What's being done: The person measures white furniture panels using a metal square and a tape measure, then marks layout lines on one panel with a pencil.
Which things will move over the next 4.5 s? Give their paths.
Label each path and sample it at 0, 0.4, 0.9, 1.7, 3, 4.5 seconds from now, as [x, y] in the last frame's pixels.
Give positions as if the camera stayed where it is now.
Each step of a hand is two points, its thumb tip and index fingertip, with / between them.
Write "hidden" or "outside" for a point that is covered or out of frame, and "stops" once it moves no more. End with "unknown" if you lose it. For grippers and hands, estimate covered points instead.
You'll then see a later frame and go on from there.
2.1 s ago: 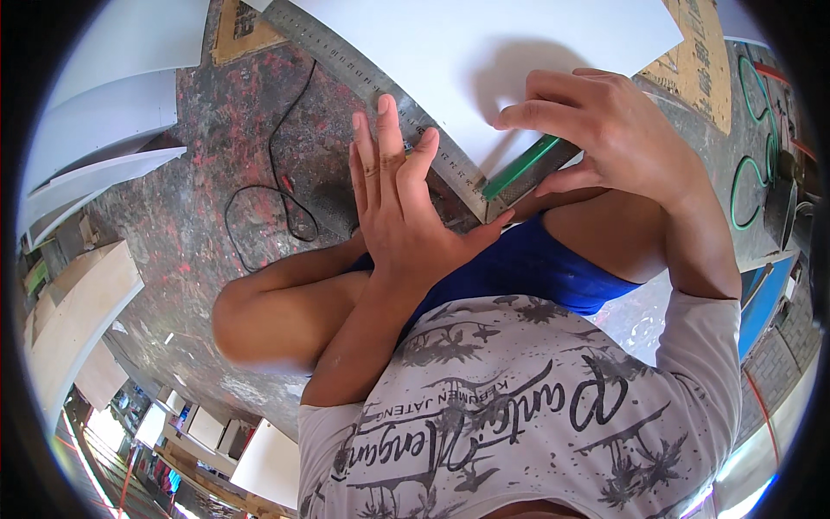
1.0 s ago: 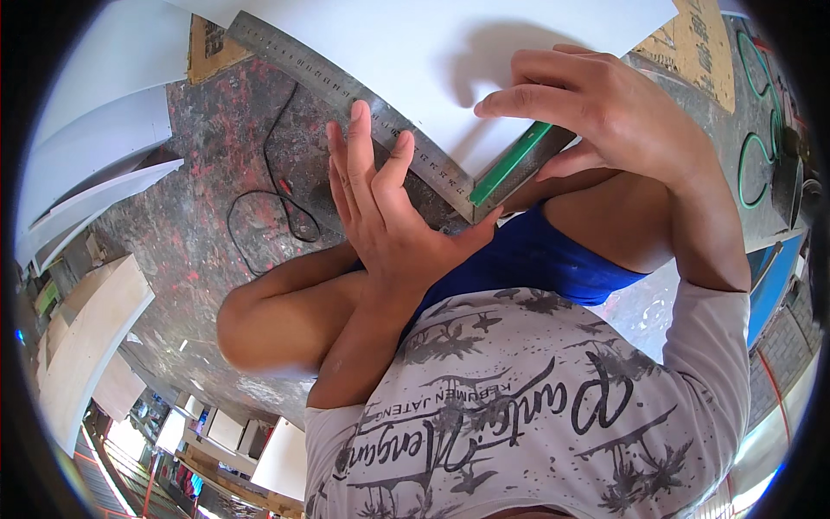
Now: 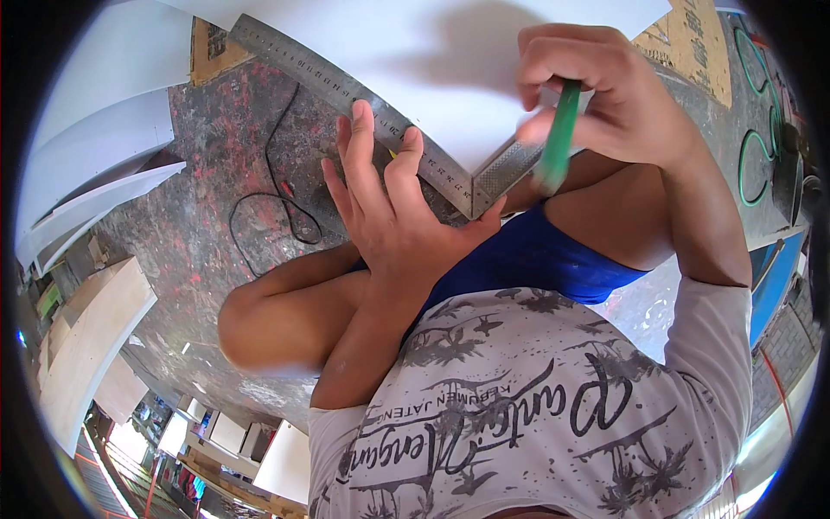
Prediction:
metal try square: [388, 123] [388, 121] [388, 123] [388, 123] [386, 119] [359, 91]
green carpenter pencil: [562, 130] [564, 48] [480, 70] [510, 101] [453, 60] [520, 45]
right hand: [532, 146]/[520, 95] [499, 64]/[493, 80] [440, 86]/[423, 83] [470, 124]/[471, 125] [414, 86]/[406, 84] [474, 51]/[457, 41]

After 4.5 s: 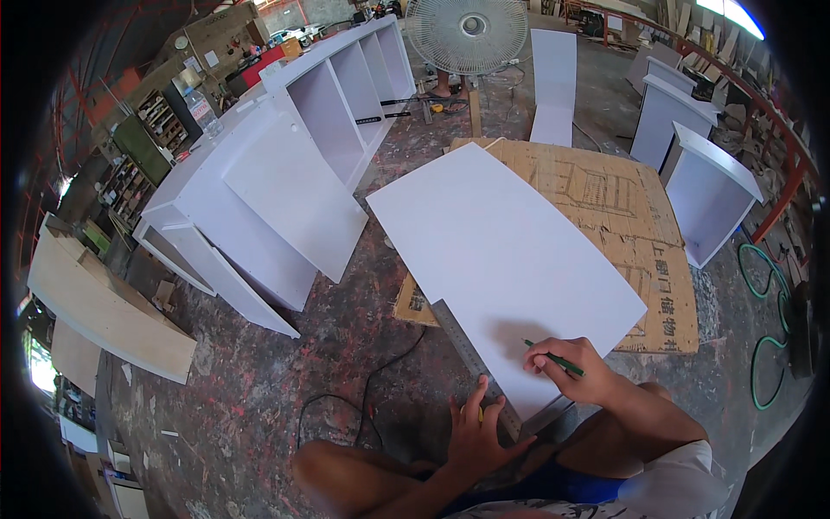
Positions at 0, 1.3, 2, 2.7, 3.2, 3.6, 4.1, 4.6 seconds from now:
metal try square: [477, 368] [477, 371] [478, 369] [476, 379] [432, 393] [437, 389] [414, 352] [505, 362]
green carpenter pencil: [555, 359] [546, 412] [546, 416] [534, 430] [551, 381] [562, 354] [564, 353] [544, 366]
left hand: [533, 439]/[499, 401] [532, 439]/[500, 401] [532, 439]/[500, 400] [520, 446]/[501, 413] [473, 427]/[461, 414] [456, 454]/[460, 419] [393, 414]/[418, 387] [479, 396]/[471, 383]
right hand: [537, 362]/[531, 357] [548, 428]/[537, 413] [548, 427]/[534, 414] [524, 447]/[523, 429] [537, 388]/[530, 378] [574, 338]/[537, 345] [578, 336]/[540, 345] [547, 353]/[525, 355]

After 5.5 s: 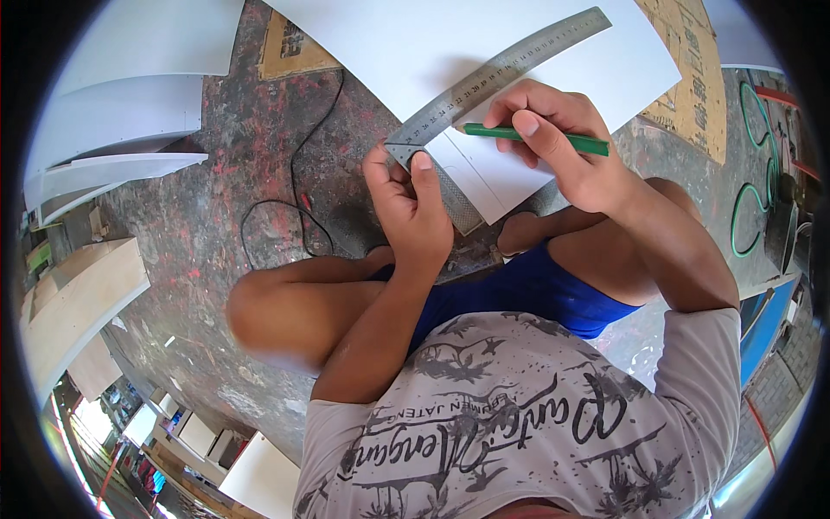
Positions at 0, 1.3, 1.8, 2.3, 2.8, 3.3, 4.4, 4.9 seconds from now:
metal try square: [469, 93] [470, 157] [504, 234] [510, 229] [508, 226] [511, 225] [511, 225] [523, 200]
green carpenter pencil: [537, 138] [550, 139] [553, 154] [557, 151] [557, 150] [559, 149] [559, 142] [567, 131]
left hand: [420, 157]/[400, 137] [478, 253]/[475, 221] [566, 315]/[557, 323] [577, 304]/[557, 322] [573, 301]/[551, 318] [573, 303]/[551, 319] [576, 302]/[549, 317] [555, 319]/[554, 313]
right hand: [516, 117]/[496, 130] [542, 110]/[501, 109] [541, 149]/[504, 124] [545, 144]/[505, 121] [538, 150]/[510, 127] [538, 148]/[511, 128] [541, 136]/[509, 120] [561, 123]/[514, 107]

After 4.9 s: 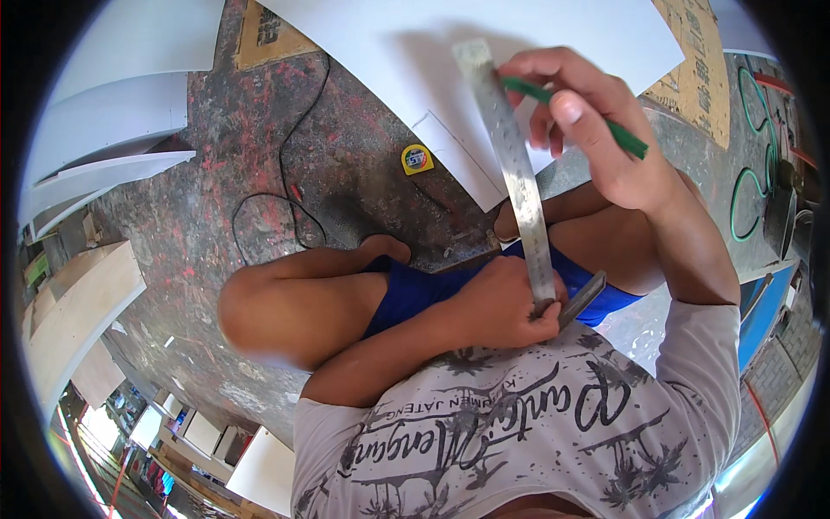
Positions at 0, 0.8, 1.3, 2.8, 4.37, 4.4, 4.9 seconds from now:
metal try square: [521, 184] [477, 104] [486, 105] [484, 99] [488, 106] stops
green carpenter pencil: [571, 110] [572, 129] [572, 120] [570, 123] [463, 30] stops
left hand: [556, 310]/[555, 303] [385, 151]/[380, 138] [413, 141]/[440, 122] unknown
right hand: [565, 101]/[510, 85] [539, 87]/[506, 46] [547, 76]/[513, 32] [542, 86]/[523, 39] [437, 35]/[416, 35] [437, 32]/[417, 33] [447, 8]/[425, 23]

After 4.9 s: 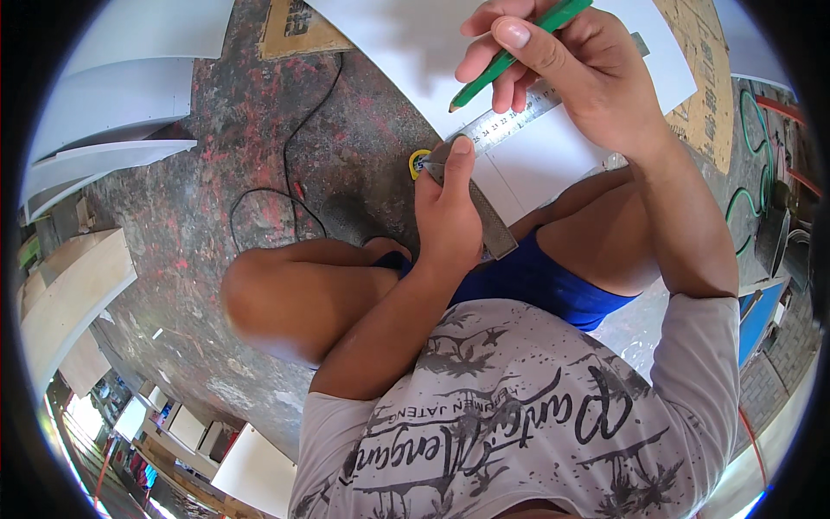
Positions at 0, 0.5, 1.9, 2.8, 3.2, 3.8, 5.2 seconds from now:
metal try square: [512, 119] [509, 122] [510, 118] [510, 121] [509, 122] [506, 122] [486, 134]
green carpenter pencil: [516, 51] [522, 55] [519, 58] [519, 58] [517, 59] [521, 64] [533, 73]
right hand: [500, 28]/[471, 37] [505, 35]/[473, 43] [487, 52]/[468, 60] [488, 54]/[469, 61] [487, 53]/[469, 63] [482, 69]/[464, 79] [492, 76]/[470, 87]

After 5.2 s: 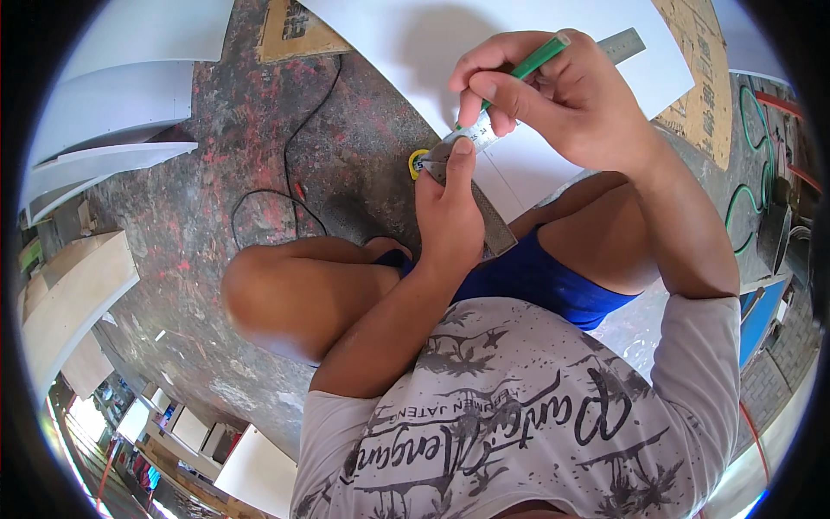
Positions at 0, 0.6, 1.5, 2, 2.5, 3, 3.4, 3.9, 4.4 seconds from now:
metal try square: [482, 132] [530, 174] [463, 210] [458, 208] [458, 208] [458, 208] hidden hidden hidden
green carpenter pencil: [525, 69] [585, 35] [598, 33] [619, 41] [683, 30] [672, 55] [613, 87] [613, 92] hidden
white rectangular furniture panel: [473, 23] [473, 23] [473, 23] [473, 23] [529, 14] [450, 14] [325, 110] [293, 156] [315, 186]
left hand: [459, 142]/[473, 139] [515, 238]/[530, 233] [482, 228]/[459, 206] [467, 230]/[452, 215] [430, 132]/[494, 132] [411, 167]/[424, 149] [332, 295]/[343, 261] [325, 339]/[314, 282] [287, 355]/[286, 289]
right hand: [484, 73]/[463, 84] [578, 5]/[547, 12] [568, 19]/[546, 20] [573, 32]/[553, 34] [667, 2]/outside [634, 20]/[619, 6] [589, 71]/[604, 91] [561, 77]/[565, 94] [603, 83]/[544, 50]

